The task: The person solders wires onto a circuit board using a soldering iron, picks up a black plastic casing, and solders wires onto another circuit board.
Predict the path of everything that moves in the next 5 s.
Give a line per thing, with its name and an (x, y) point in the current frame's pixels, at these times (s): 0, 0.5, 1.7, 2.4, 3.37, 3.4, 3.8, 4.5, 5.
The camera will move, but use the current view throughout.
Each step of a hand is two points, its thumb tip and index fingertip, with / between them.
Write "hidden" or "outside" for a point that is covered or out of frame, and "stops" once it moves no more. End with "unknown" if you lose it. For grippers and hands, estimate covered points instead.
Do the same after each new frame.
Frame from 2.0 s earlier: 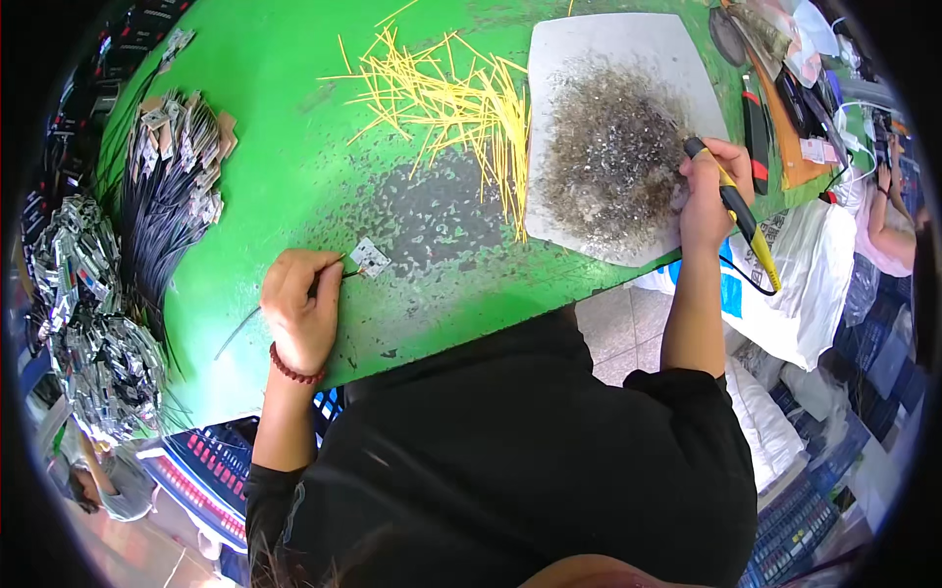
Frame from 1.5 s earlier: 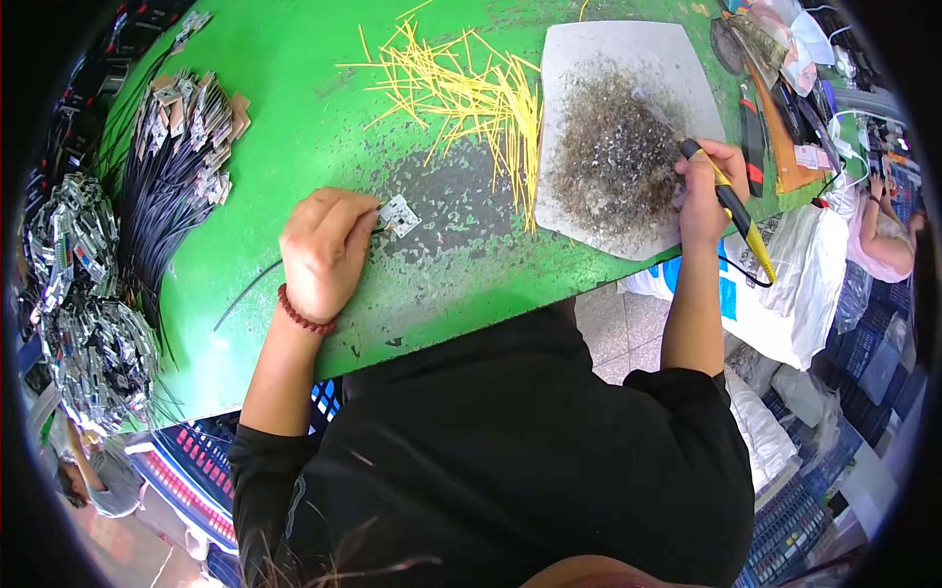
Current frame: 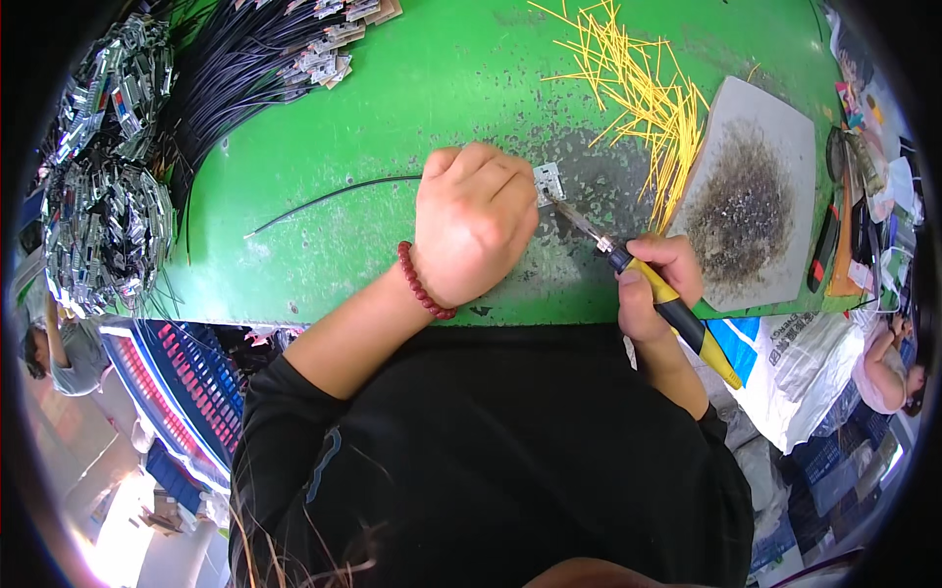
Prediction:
yellow and black soldering iron: (656, 290) (663, 294) (696, 295) (664, 290) (666, 284) (667, 281) (704, 293) (619, 243) (634, 239)
short yellow wire: hidden hidden (507, 208) (531, 202) (528, 204) (529, 195) (503, 216) stops
left hand: (523, 196)/(525, 199) (522, 194)/(524, 199) (461, 140)/(455, 137) (509, 205)/(508, 204) (511, 201)/(505, 196) (513, 193)/(507, 186) (633, 112)/(637, 103) (197, 197)/(181, 196) (160, 249)/(149, 247)
right hand: (620, 269)/(632, 248) (635, 287)/(647, 257) (676, 285)/(692, 257) (634, 279)/(646, 254) (633, 277)/(660, 243) (635, 275)/(666, 240) (698, 283)/(716, 235) (575, 210)/(585, 160) (593, 217)/(605, 155)

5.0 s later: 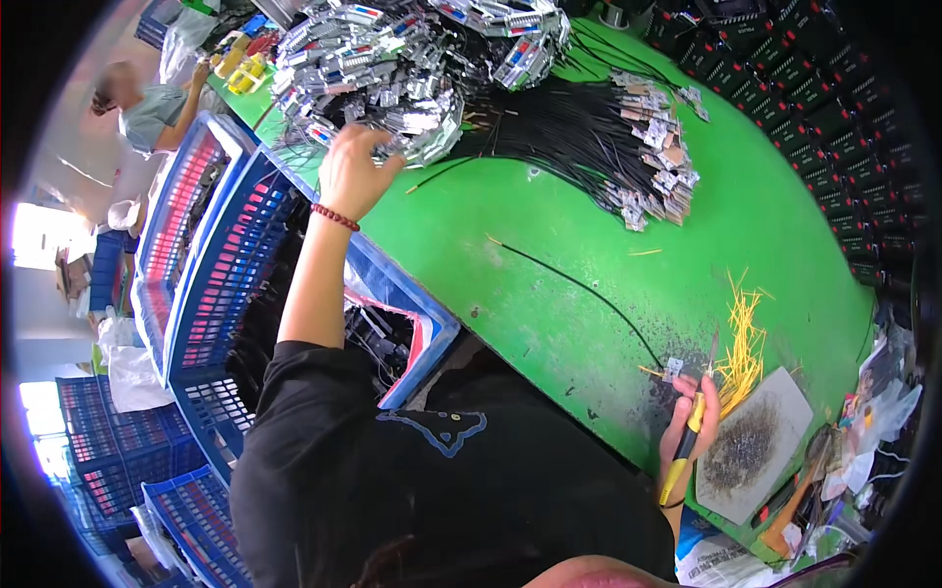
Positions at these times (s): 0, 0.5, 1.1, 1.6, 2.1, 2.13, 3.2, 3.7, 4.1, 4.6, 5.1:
yellow and black soldering iron: (692, 425) (697, 435) (715, 464) (781, 486) (778, 438) (763, 444) (691, 410) (686, 421) (689, 409) (707, 412) (700, 419)
chrome casing with black wires: hidden outside (587, 20) (742, 331) (735, 331) (730, 331) hidden (555, 223) stops
left hand: (398, 158)/(387, 143) (464, 18)/(473, 10) outside (731, 290)/(789, 303) (751, 305)/(769, 289) (749, 304)/(765, 288) (606, 230)/(626, 210) (636, 341)/(644, 339) (671, 338)/(676, 331) (653, 368)/(657, 365) (661, 381)/(666, 377)
right hand: (682, 402)/(704, 375) (688, 413)/(709, 391) (712, 438)/(737, 416) (769, 457)/(793, 444) (760, 389)/(788, 383) (749, 394)/(777, 390) (680, 378)/(690, 367) (670, 389)/(682, 379) (669, 386)/(686, 373) (684, 380)/(706, 366) (674, 392)/(708, 376)

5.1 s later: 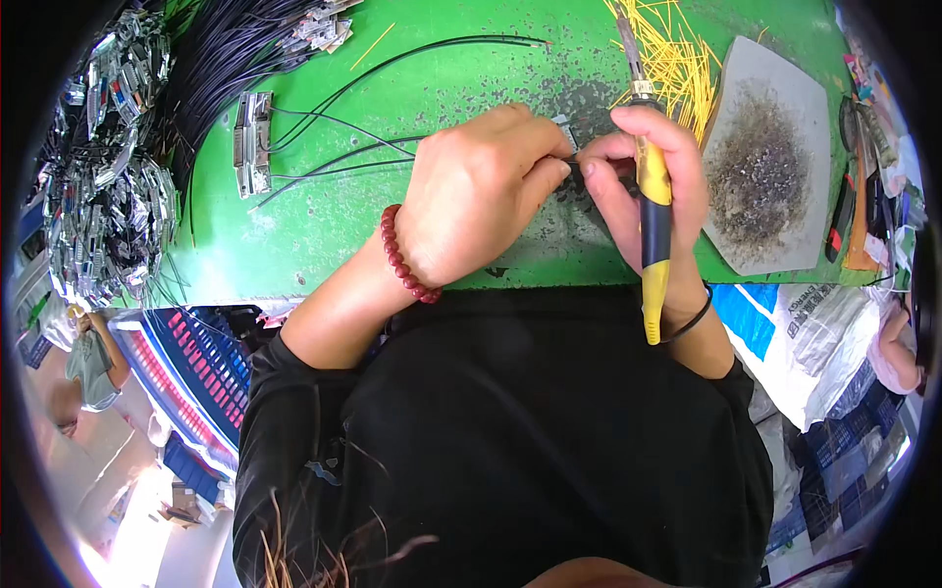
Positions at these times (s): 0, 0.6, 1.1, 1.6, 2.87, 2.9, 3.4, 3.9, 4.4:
yellow and black soldering iron: (653, 184) (666, 191) (730, 215) (825, 258) (699, 234) (698, 234) (691, 227) stops
left hand: (551, 164)/(551, 156) (552, 162)/(551, 157) (542, 155)/(550, 148) (538, 145)/(540, 140) (542, 137)/(541, 136) (540, 138)/(540, 136) (542, 137)/(540, 133) (541, 134)/(536, 132) (543, 129)/(536, 129)
right hand: (584, 165)/(612, 110) (600, 164)/(626, 124) (706, 191)/(704, 136) (817, 212)/(823, 207) (673, 216)/(680, 195) (671, 216)/(678, 195) (655, 209)/(668, 190) (663, 213)/(674, 194) (650, 207)/(666, 189)

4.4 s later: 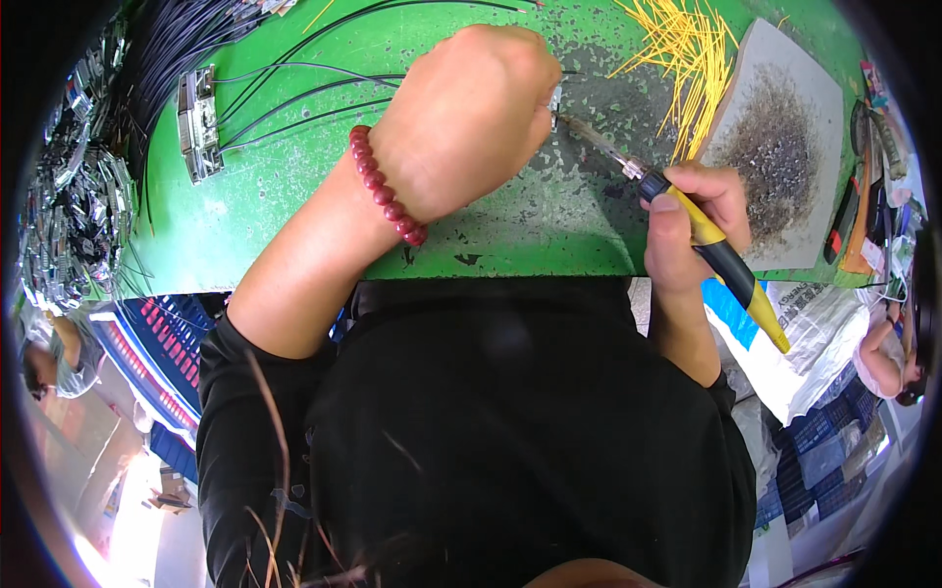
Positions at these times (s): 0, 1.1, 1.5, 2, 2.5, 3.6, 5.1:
yellow and black soldering iron: (695, 220) (699, 155) (697, 148) (687, 164) (693, 168) (687, 177) (709, 210)
left hand: (529, 97)/(520, 96) (544, 120)/(537, 104) (544, 89)/(547, 81) (550, 114)/(547, 110) (543, 119)/(540, 113) (542, 115)/(534, 115) (524, 97)/(523, 96)
right hand: (650, 194)/(670, 175) (611, 104)/(652, 52) (602, 99)/(643, 52) (603, 116)/(632, 73) (610, 124)/(638, 81) (604, 137)/(650, 88) (672, 187)/(681, 163)

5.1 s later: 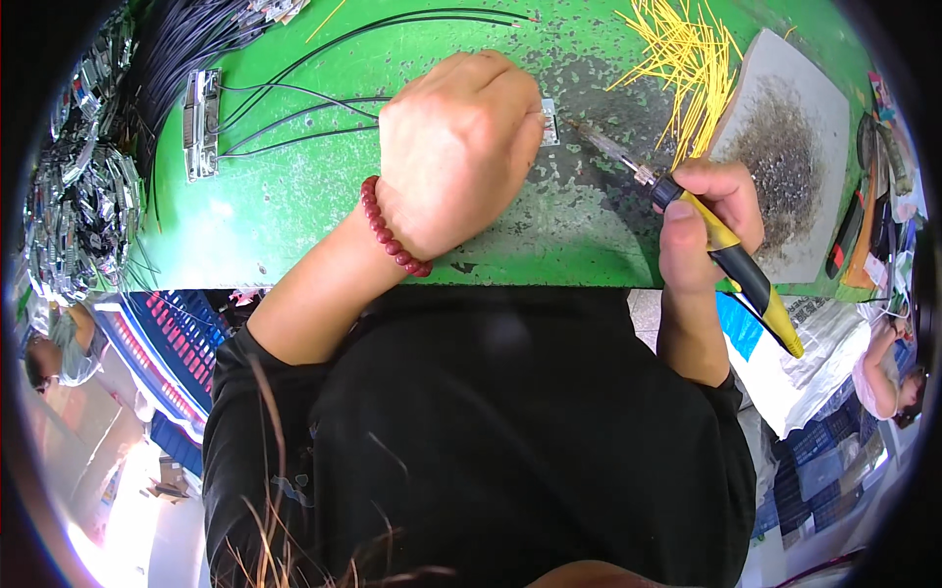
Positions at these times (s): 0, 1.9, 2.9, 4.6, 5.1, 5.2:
yellow and black soldering iron: (704, 223) (707, 222) (704, 216) (644, 148) (659, 118) (650, 114)
small circuit board with black cable: (546, 122) hidden (542, 122) (535, 147) stops
right hand: (666, 200)/(677, 176) (665, 192)/(678, 171) (665, 186)/(682, 162) (535, 114)/(561, 34) (562, 87)/(581, 16) (564, 80)/(582, 8)

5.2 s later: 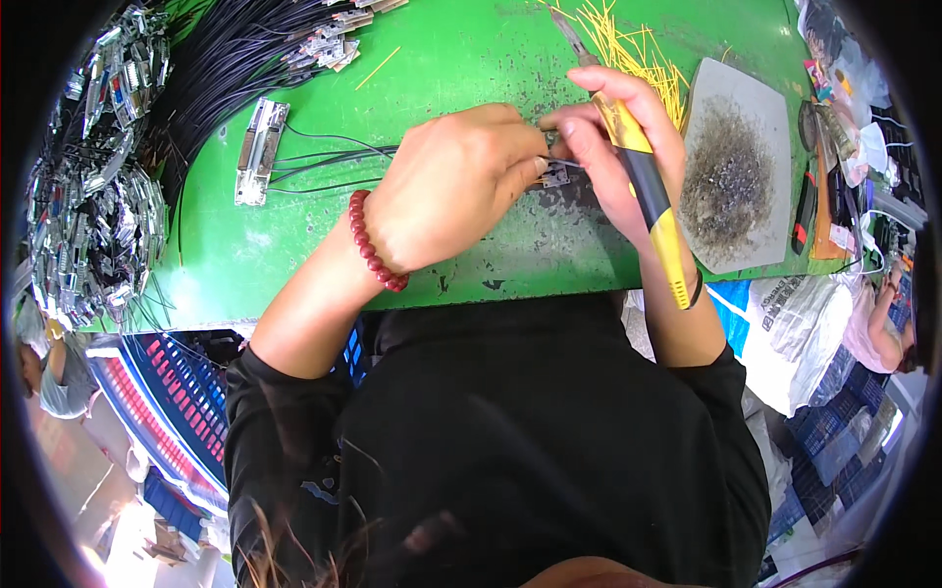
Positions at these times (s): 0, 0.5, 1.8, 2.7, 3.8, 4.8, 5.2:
yellow and black soldering iron: (629, 143) (642, 175) (576, 188) (790, 258) (683, 249) (670, 249) (670, 245)
left hand: (533, 164)/(532, 154) (546, 164)/(541, 156) (535, 178)/(534, 173) (516, 179)/(520, 174) (529, 173)/(530, 174) stops
right hand: (566, 125)/(578, 72) (579, 153)/(600, 107) (547, 179)/(541, 141) (777, 219)/(784, 221) (658, 236)/(671, 217) (631, 236)/(653, 215) (633, 236)/(655, 214)

